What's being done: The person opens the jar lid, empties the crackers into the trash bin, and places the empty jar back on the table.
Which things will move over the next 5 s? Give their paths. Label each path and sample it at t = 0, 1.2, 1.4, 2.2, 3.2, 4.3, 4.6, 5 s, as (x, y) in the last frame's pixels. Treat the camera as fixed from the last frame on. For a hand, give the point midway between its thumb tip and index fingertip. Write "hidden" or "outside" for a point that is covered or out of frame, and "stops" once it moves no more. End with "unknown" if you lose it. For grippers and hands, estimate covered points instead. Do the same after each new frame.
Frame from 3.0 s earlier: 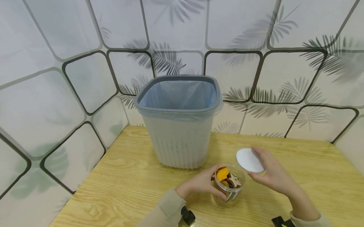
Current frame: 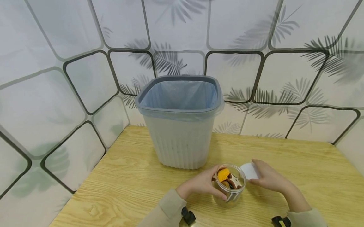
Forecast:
white round jar lid: (252, 172) (252, 174) (252, 175) (253, 176) (252, 178) (251, 182) (251, 183) (255, 184)
right hand: (250, 170) (249, 172) (248, 173) (249, 174) (250, 178) (251, 183) (251, 183) (249, 173)

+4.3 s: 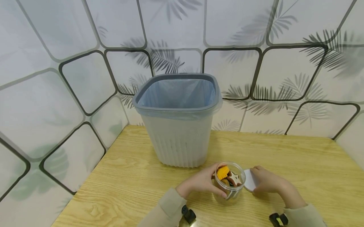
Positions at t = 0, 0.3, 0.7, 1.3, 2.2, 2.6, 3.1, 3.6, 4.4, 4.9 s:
clear plastic jar: (229, 183) (229, 183) (228, 182) (229, 182) (229, 183) (229, 182) (229, 182) (229, 182) (227, 184) (208, 180)
bunch of assorted crackers: (228, 178) (228, 178) (228, 178) (228, 178) (228, 178) (228, 177) (228, 178) (228, 177) (226, 179) (207, 177)
left hand: (228, 178) (228, 178) (228, 177) (229, 178) (228, 177) (227, 177) (227, 178) (227, 178) (226, 180) (207, 176)
right hand: (251, 181) (250, 180) (248, 171) (251, 150) (239, 120) (227, 102) (217, 94) stops

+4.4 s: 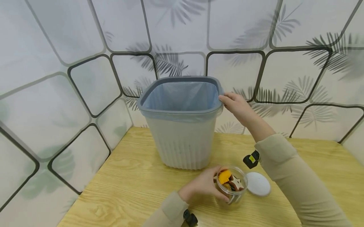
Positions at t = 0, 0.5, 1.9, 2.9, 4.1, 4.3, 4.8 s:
clear plastic jar: (230, 186) (211, 183) (142, 166) (117, 124) (137, 80) (144, 79) (149, 83)
bunch of assorted crackers: (230, 182) (210, 179) (140, 165) (115, 128) (135, 83) (143, 82) (158, 88)
left hand: (229, 182) (210, 178) (142, 166) (117, 127) (136, 83) (142, 81) (154, 82)

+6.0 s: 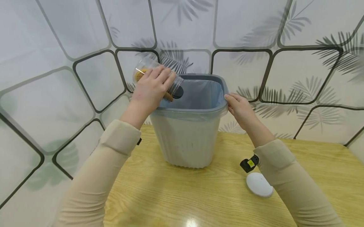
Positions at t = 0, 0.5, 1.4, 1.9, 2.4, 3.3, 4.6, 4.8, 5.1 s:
clear plastic jar: (158, 78) (158, 78) (155, 78) (151, 77) (138, 77) (123, 110) (158, 164) (164, 168) (174, 173)
left hand: (167, 79) (171, 80) (162, 79) (157, 78) (136, 79) (125, 111) (158, 163) (164, 167) (174, 171)

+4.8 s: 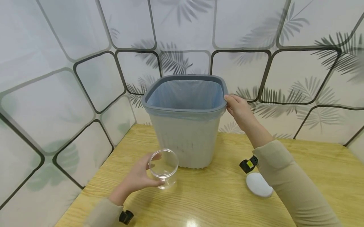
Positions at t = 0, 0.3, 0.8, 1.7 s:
clear plastic jar: (164, 168) (174, 173) (200, 178) (219, 177)
left hand: (163, 167) (174, 171) (198, 175) (217, 175)

